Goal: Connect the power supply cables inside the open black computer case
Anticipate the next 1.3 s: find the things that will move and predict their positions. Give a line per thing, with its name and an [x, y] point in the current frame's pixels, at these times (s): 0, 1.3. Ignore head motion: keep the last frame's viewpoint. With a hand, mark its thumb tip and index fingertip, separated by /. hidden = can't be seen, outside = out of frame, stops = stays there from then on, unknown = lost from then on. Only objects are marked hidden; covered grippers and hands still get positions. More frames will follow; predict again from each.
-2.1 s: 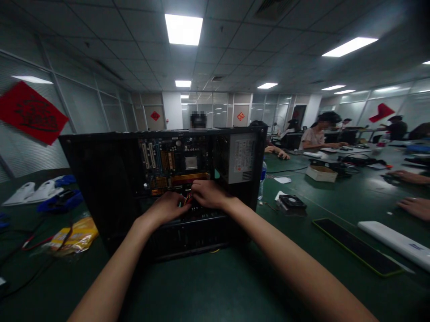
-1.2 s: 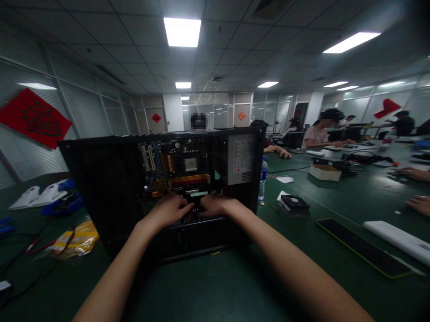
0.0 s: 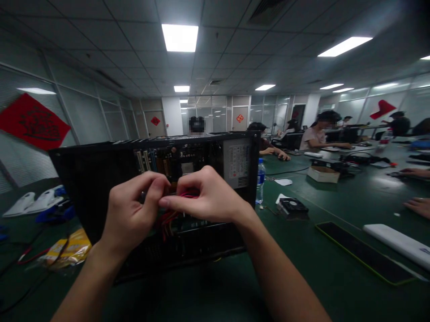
multicolored power cable bundle with black connector: [172, 211] [196, 177]
left hand: [164, 185]/[165, 198] [172, 176]/[185, 184]
right hand: [158, 209]/[183, 210] [195, 151]/[201, 175]

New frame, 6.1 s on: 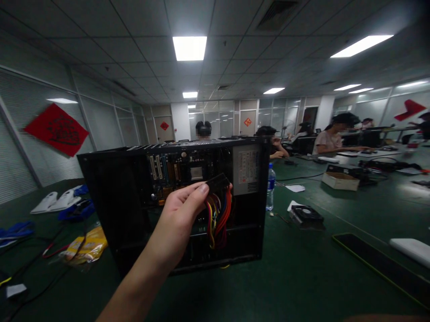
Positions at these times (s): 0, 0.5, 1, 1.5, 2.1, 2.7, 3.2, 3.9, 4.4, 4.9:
multicolored power cable bundle with black connector: [216, 204] [218, 206] [216, 203] [218, 204] [210, 199] [210, 203] [205, 199] [187, 205] [188, 208] [193, 216]
left hand: [212, 185]/[225, 184] [211, 187]/[223, 184] [209, 185]/[222, 183] [209, 186]/[221, 177] [223, 204]/[203, 169] [223, 221]/[217, 188] unknown

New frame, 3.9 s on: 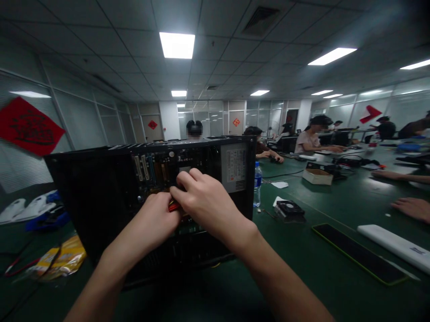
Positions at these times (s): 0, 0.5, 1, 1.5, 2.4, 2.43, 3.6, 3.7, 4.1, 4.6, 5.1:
multicolored power cable bundle with black connector: [175, 207] [177, 210] [183, 217] [185, 217] [185, 217] [185, 217] [184, 216] [183, 217] [182, 218] [182, 219] [182, 215]
left hand: [179, 210]/[183, 215] [177, 203]/[178, 210] [179, 207]/[175, 220] [182, 209]/[179, 221] [181, 211]/[178, 221] [181, 211]/[178, 221] [178, 211]/[177, 219] [178, 211]/[177, 219] [181, 209]/[179, 218] stops
right hand: [177, 196]/[178, 195] [185, 195]/[184, 195] [191, 206]/[190, 203] [193, 207]/[192, 203] [193, 205]/[190, 203] [193, 206]/[190, 203] [190, 202]/[188, 202] [190, 202]/[188, 202] [189, 201]/[187, 201] [185, 205]/[186, 205] [185, 204]/[186, 204]

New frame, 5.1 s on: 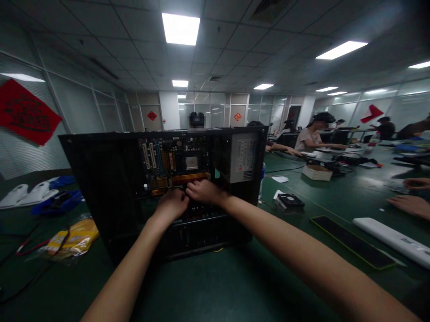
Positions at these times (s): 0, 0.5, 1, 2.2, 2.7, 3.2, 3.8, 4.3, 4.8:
multicolored power cable bundle with black connector: [187, 202] [192, 197] hidden [195, 196] [190, 214] [188, 231] [186, 223] [191, 184] [193, 183]
left hand: [187, 197]/[187, 205] [195, 197]/[185, 207] [199, 201]/[192, 211] [189, 186]/[192, 175] [165, 170]/[182, 186] [171, 174]/[188, 198] [164, 171]/[179, 186] [176, 171]/[177, 170] [186, 175]/[189, 176]
right hand: [190, 192]/[191, 192] [200, 190]/[196, 193] [200, 198]/[198, 201] [197, 177]/[196, 186] [203, 179]/[207, 194] [191, 196]/[202, 208] [180, 215]/[188, 217] [196, 177]/[192, 177] [198, 175]/[194, 176]

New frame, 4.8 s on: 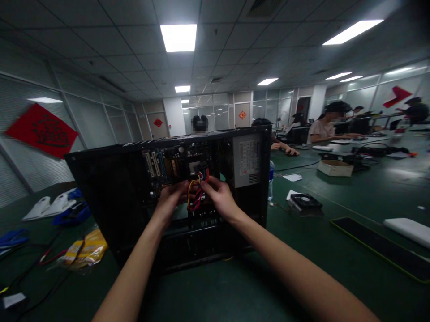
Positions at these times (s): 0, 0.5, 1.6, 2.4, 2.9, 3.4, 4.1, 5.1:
multicolored power cable bundle with black connector: [197, 191] [198, 190] [197, 190] [199, 206] stops
left hand: [189, 182]/[193, 183] [195, 187]/[194, 181] [194, 190]/[196, 184] [192, 201]/[190, 207] [198, 201]/[192, 215] unknown
right hand: [200, 182]/[197, 183] [199, 183]/[195, 184] [198, 186]/[195, 190] [198, 196]/[200, 202] [199, 207]/[199, 205] [200, 204]/[199, 203] [199, 205]/[199, 204] [194, 198]/[192, 204]

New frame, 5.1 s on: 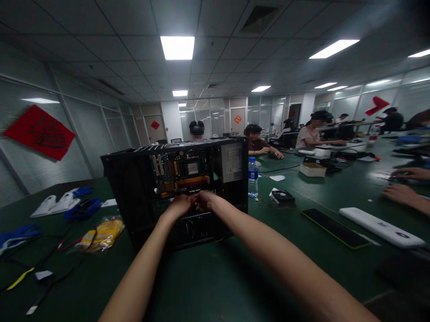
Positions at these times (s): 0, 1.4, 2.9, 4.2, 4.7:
multicolored power cable bundle with black connector: [195, 201] hidden hidden [203, 220] [215, 216]
left hand: [192, 196]/[192, 205] [195, 204]/[191, 211] [194, 221]/[195, 216] [192, 222]/[194, 215] [195, 225]/[197, 232]
right hand: [192, 194]/[190, 198] [205, 209]/[210, 214] [203, 205]/[205, 203] [202, 233]/[206, 235] [229, 216]/[217, 227]

